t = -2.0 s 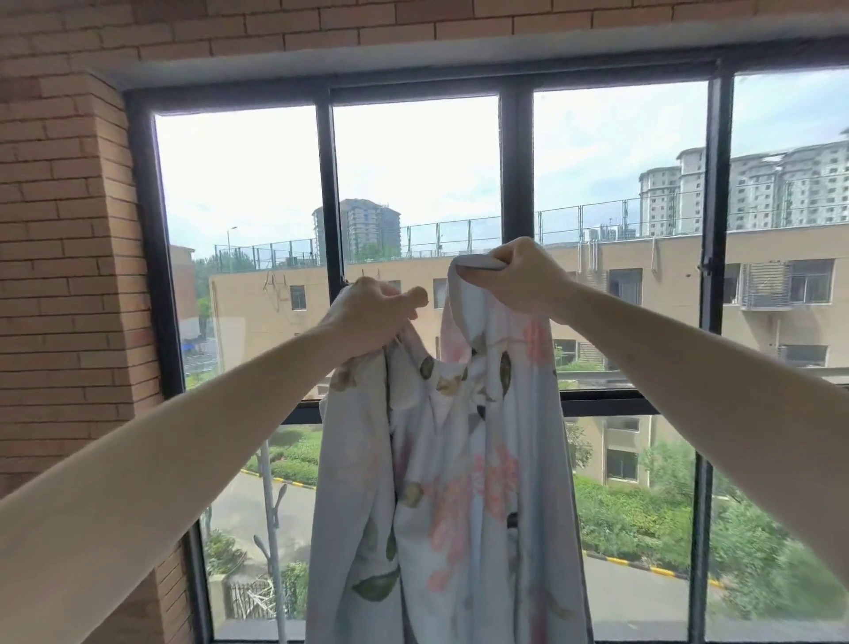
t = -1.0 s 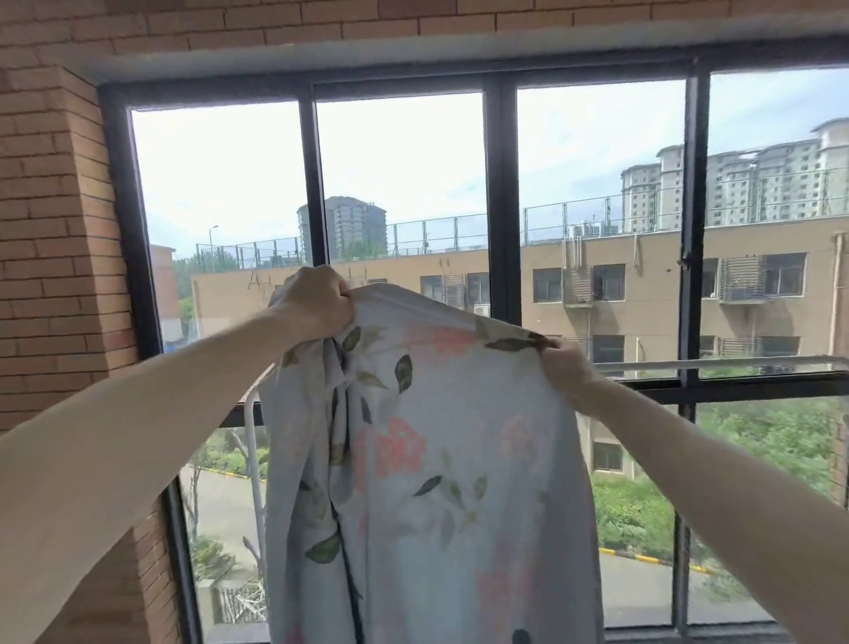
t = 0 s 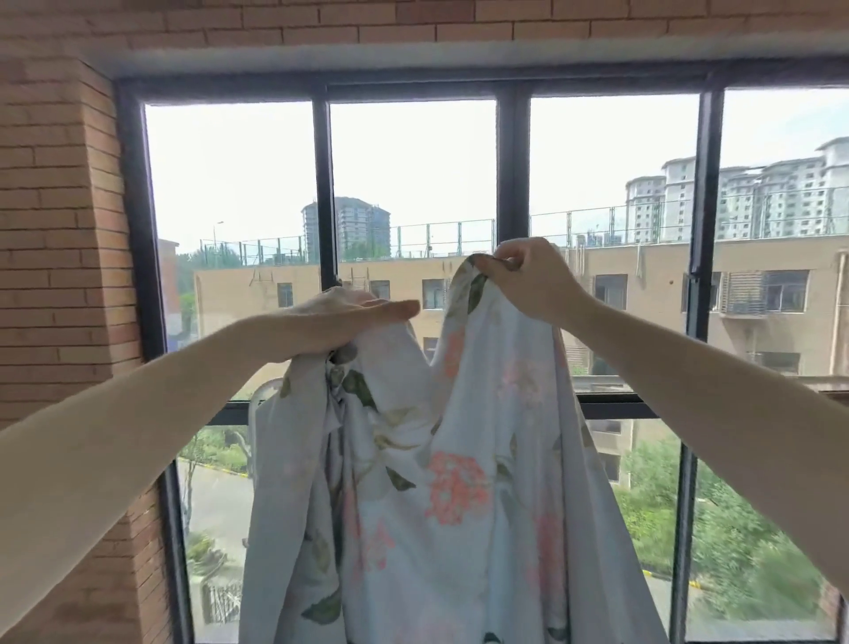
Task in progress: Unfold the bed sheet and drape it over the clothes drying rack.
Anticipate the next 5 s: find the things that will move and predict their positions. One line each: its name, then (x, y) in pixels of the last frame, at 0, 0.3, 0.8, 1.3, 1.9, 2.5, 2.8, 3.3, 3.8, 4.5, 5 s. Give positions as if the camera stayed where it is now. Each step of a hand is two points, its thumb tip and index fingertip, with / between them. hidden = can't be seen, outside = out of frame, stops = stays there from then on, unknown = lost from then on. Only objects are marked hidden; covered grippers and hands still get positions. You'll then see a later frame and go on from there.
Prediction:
grey floral bed sheet: (444, 485) (454, 484) (452, 497) (454, 477) (459, 451) (446, 492) (445, 502) (451, 499) (404, 518) (414, 556) (475, 468)
left hand: (420, 311)/(408, 321) (484, 336)/(425, 350) (425, 309)/(424, 332) (353, 295)/(341, 312) (322, 288)/(333, 296) (409, 330)/(445, 335) (483, 337)/(433, 360) (416, 313)/(426, 331) (394, 275)/(396, 295) (328, 317)/(304, 333) (334, 268)/(309, 280)
right hand: (477, 255)/(498, 285) (438, 249)/(458, 278) (476, 378)/(504, 393) (609, 292)/(605, 313) (552, 226)/(559, 254) (442, 261)/(460, 282) (442, 259)/(458, 279) (478, 343)/(496, 343) (496, 580)/(486, 580) (650, 489)/(661, 501) (755, 244)/(741, 243)

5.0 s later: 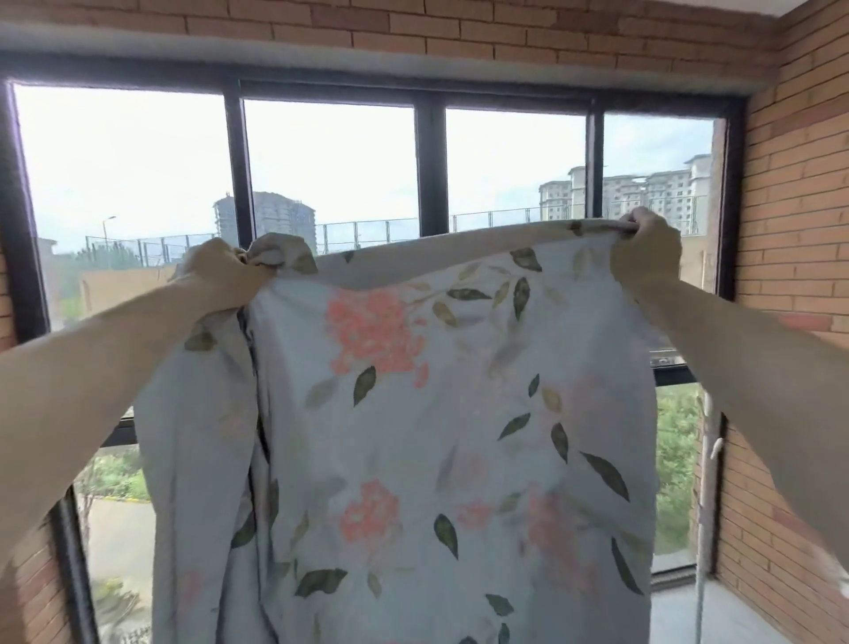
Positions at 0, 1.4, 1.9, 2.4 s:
grey floral bed sheet: (405, 445) (374, 462) (413, 442) (447, 426)
left hand: (264, 273)/(239, 285) (223, 280)/(211, 290) unknown
right hand: (611, 247)/(603, 247) (611, 301)/(614, 316) unknown

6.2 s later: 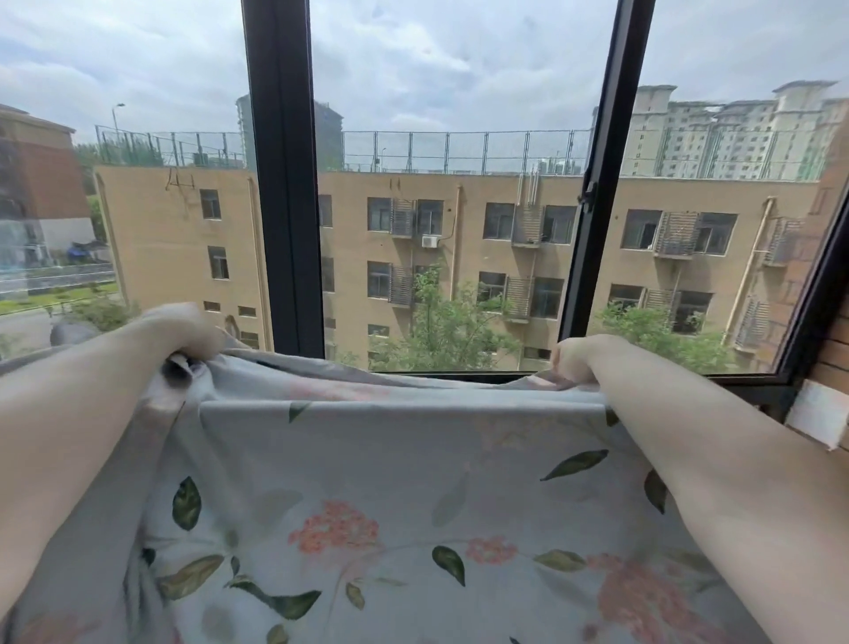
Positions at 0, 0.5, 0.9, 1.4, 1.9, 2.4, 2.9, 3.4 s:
grey floral bed sheet: (385, 511) (404, 535) (401, 587) (415, 548) (358, 578) (372, 593) outside outside
left hand: (217, 347)/(193, 355) (211, 385)/(202, 386) (192, 402)/(192, 417) (208, 433)/(206, 435) (160, 417)/(158, 437) (186, 431)/(165, 435) (168, 458)/(148, 460) (145, 419)/(146, 429)
right hand: (569, 366)/(567, 361) (533, 373)/(542, 388) (589, 405)/(634, 442) (546, 275)/(552, 298) (495, 415)/(516, 423) (291, 425)/(309, 448) (100, 464)/(160, 529) (141, 448)/(195, 530)

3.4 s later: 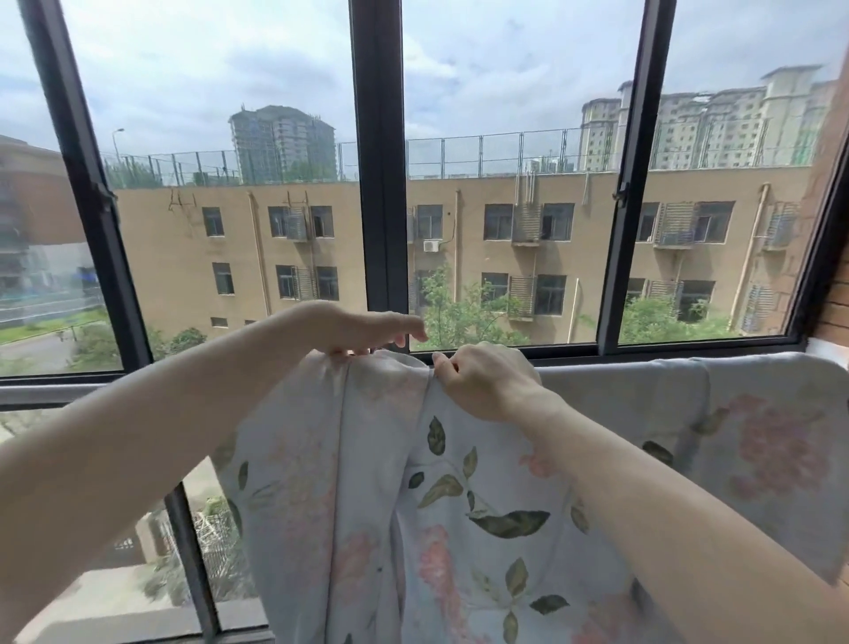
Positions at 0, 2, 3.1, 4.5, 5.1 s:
grey floral bed sheet: (517, 498) (368, 505) (403, 507) (491, 520) (420, 526)
left hand: (432, 335)/(402, 352) (291, 327)/(286, 348) (291, 398)/(229, 401) (349, 381)/(275, 396) (306, 417)/(244, 414)
right hand: (435, 350)/(470, 393) (460, 372)/(467, 394) (654, 348)/(674, 386) (727, 332)/(723, 367) (311, 367)/(309, 388)

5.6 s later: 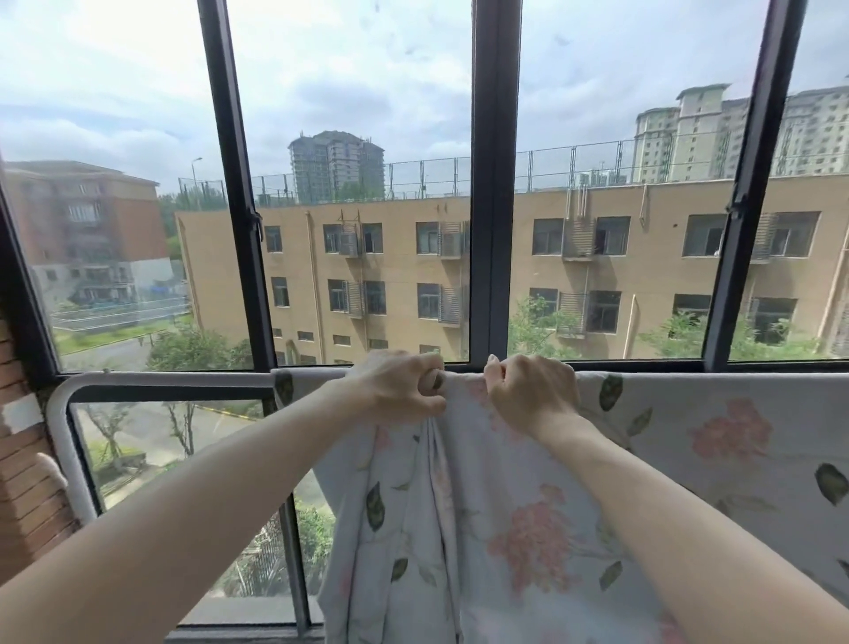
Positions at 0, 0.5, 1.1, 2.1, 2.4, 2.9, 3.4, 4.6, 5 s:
grey floral bed sheet: (564, 511) (542, 521) (503, 498) (478, 513) (479, 522) (478, 511) (470, 506) (331, 501) (286, 503)
left hand: (439, 400)/(425, 387) (408, 393)/(393, 381) (339, 277)/(327, 277) (330, 367)/(295, 394) (333, 375)/(311, 388) (328, 421)/(294, 445) (238, 322)/(237, 353) (189, 349)/(204, 355) (183, 353)/(196, 361)
right hand: (495, 356)/(514, 397) (491, 355)/(504, 392) (492, 358)/(514, 390) (459, 352)/(465, 382) (372, 372)/(393, 397) (370, 364)/(403, 397) (375, 361)/(413, 400) (351, 354)/(363, 368) (212, 352)/(227, 392)

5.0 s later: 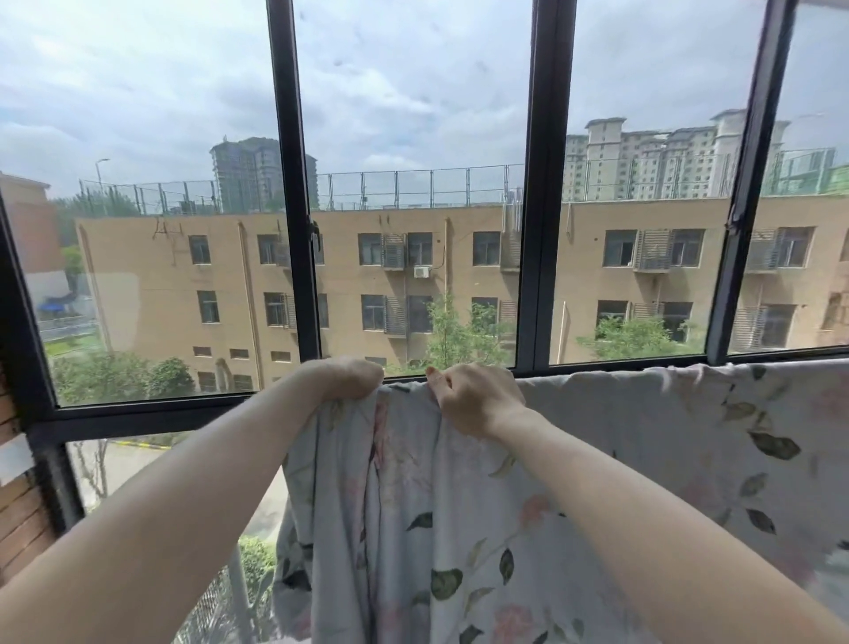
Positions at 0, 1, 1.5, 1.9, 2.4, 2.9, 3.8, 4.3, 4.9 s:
grey floral bed sheet: (550, 511) (541, 519) (477, 511) (475, 528) (477, 541) (470, 548) (457, 550) (486, 545) (515, 560)
left hand: (371, 370)/(365, 378) (300, 368)/(316, 385) (216, 311)/(192, 317) (264, 389)/(255, 420) (197, 516)/(205, 501) (141, 444)/(154, 434) (193, 469)/(190, 465) (248, 475)/(265, 477) (387, 406)/(347, 421)
right hand: (431, 366)/(456, 406) (447, 365)/(462, 386) (433, 368)/(466, 405) (442, 363)/(467, 392) (437, 366)/(461, 392) (441, 371)/(465, 403) (443, 370)/(469, 401) (446, 368)/(471, 402) (460, 370)/(489, 413)

